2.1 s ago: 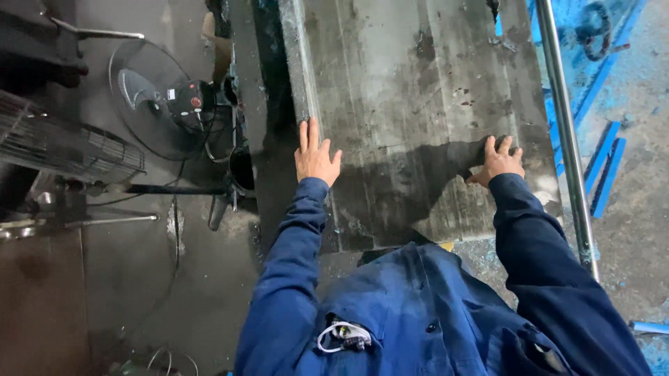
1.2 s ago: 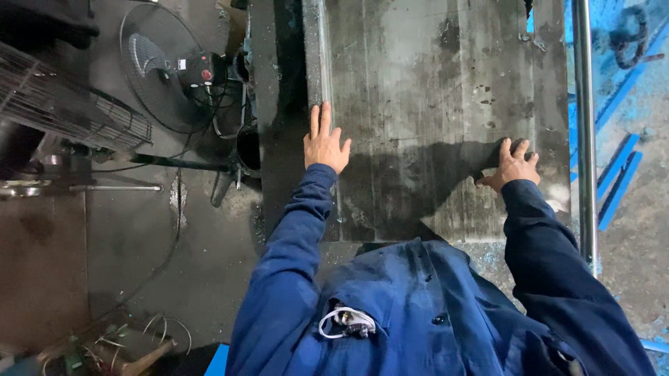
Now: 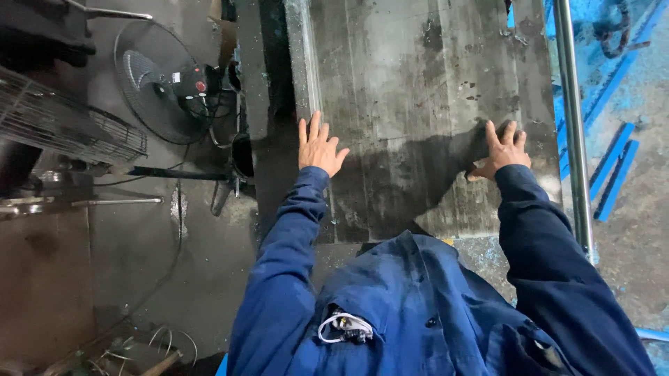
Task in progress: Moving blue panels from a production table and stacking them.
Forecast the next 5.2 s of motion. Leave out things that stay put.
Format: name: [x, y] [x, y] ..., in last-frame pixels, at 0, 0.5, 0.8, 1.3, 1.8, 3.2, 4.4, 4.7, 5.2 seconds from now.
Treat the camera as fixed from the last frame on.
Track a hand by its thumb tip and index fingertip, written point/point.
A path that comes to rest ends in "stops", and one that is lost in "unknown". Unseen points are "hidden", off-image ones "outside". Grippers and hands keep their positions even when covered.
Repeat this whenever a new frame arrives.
left hand: [347, 151]/[333, 142] [346, 150]/[333, 146] [346, 149]/[331, 144] [385, 168]/[371, 134] [404, 187]/[395, 139] [405, 187]/[394, 139] [404, 186]/[395, 140] stops

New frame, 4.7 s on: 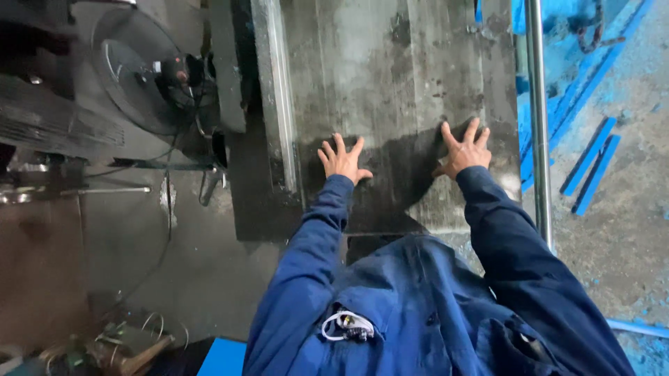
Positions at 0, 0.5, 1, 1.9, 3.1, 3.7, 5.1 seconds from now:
blue rectangular panel: hidden hidden hidden hidden hidden outside [371, 4]
left hand: [369, 175]/[360, 135] [369, 176]/[359, 131] [366, 183]/[357, 140] [367, 183]/[360, 150] [366, 183]/[359, 148] [355, 43]/[337, 18] [348, 1]/outside
right hand: [433, 174]/[444, 122] [432, 176]/[445, 120] [434, 177]/[451, 121] [435, 175]/[440, 128] [434, 174]/[438, 128] [431, 175]/[437, 128] [396, 13]/outside

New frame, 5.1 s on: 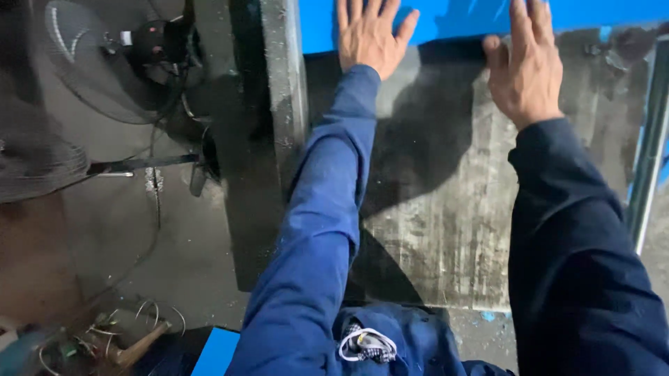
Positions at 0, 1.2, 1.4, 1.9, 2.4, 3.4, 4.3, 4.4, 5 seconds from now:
blue rectangular panel: [450, 18] [458, 81] [462, 98] [469, 128] [473, 224] [483, 354] outside outside outside
left hand: [415, 10]/outside [412, 115]/[404, 78] [411, 129]/[403, 93] [405, 167]/[399, 136] [405, 271]/[399, 247] [347, 350]/[347, 333] outside outside outside
right hand: [494, 44]/[513, 2] [439, 81]/[468, 36] [439, 97]/[466, 54] [439, 137]/[465, 93] [437, 258]/[458, 223] outside outside outside outside

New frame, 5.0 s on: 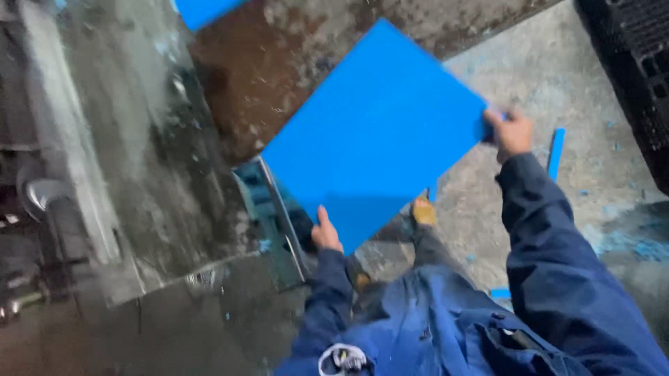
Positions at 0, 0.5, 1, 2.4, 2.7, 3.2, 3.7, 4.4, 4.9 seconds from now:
blue rectangular panel: [374, 134] [416, 45] [373, 51] hidden hidden hidden hidden hidden hidden
left hand: [321, 209]/[328, 225] [402, 101]/[387, 99] [315, 274]/[312, 269] [106, 280]/[100, 276] [85, 233]/[65, 225] [89, 227]/[68, 216] stops
right hand: [487, 111]/[491, 109] [501, 207]/[499, 204] [384, 188]/[384, 183] [183, 259]/[182, 235] [179, 256]/[184, 235] [176, 256]/[185, 236] [178, 258]/[183, 236] stops

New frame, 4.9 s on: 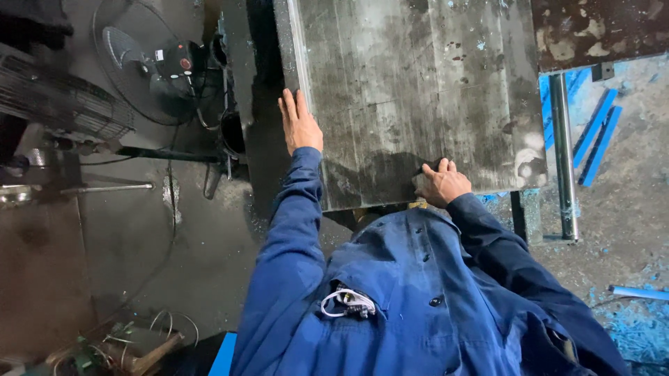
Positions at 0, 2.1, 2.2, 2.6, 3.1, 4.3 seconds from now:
blue rectangular panel: hidden outside outside outside [408, 14] [419, 153]
narrow blue offcut strip: hidden hidden hidden outside outside [501, 33]
left hand: [309, 114]/[297, 90] outside outside [381, 13]/outside [388, 56]/[369, 32] [349, 218]/[319, 214]

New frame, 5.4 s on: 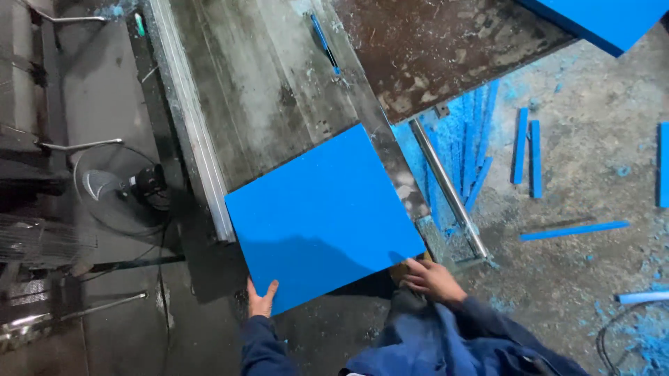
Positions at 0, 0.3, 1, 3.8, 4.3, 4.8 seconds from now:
blue rectangular panel: [322, 217] [345, 236] [447, 185] hidden hidden hidden
left hand: [278, 282]/[251, 275] [313, 310]/[306, 312] [375, 260]/[382, 271] outside outside outside
right hand: [416, 262]/[412, 265] [408, 253]/[409, 251] [546, 199]/[538, 194] unknown

